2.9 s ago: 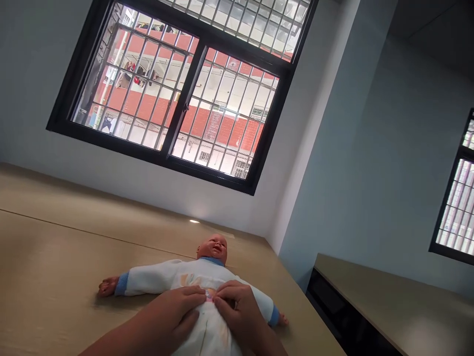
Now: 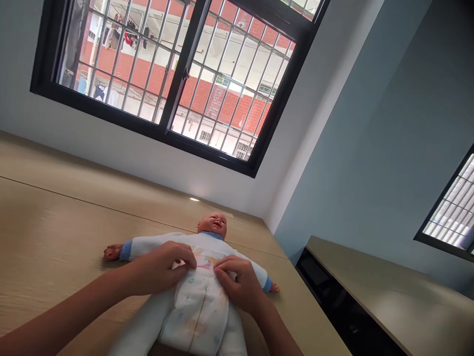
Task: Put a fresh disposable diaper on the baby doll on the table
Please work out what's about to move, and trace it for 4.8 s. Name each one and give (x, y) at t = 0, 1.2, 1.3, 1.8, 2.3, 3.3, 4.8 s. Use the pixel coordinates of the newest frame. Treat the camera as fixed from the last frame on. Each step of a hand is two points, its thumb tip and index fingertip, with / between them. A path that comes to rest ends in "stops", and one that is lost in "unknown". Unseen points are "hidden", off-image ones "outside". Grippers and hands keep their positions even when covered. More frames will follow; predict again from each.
white printed disposable diaper: (199, 304) (201, 296) (202, 294) (200, 296) (201, 291) (201, 290) (204, 287)
right hand: (218, 269)/(213, 274) (227, 282)/(227, 280) (224, 277)/(229, 278) (230, 284)/(229, 276) (219, 278)/(226, 268) (211, 261)/(215, 266) (253, 274)/(253, 272)

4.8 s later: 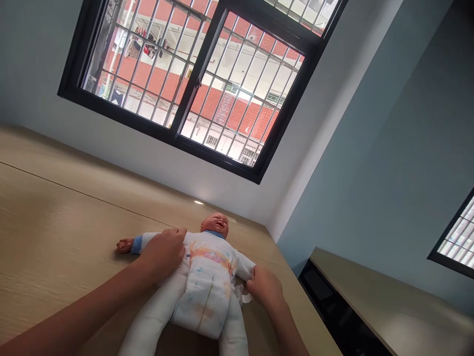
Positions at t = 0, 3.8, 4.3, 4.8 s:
white printed disposable diaper: (205, 292) outside stops
left hand: (180, 244)/(183, 244) (211, 253)/(222, 265) (205, 243)/(215, 256) (199, 235)/(222, 246)

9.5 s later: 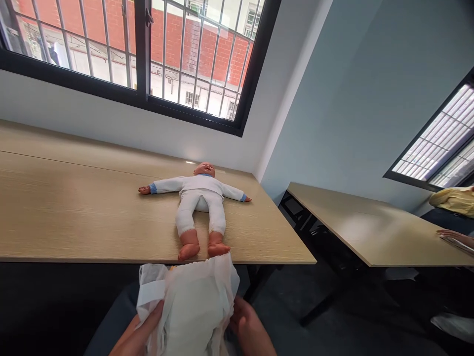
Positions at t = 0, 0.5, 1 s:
white printed disposable diaper: (191, 309) (201, 318) (201, 323)
right hand: (237, 311)/(224, 298) (234, 295)/(237, 289) (232, 294)/(236, 291)

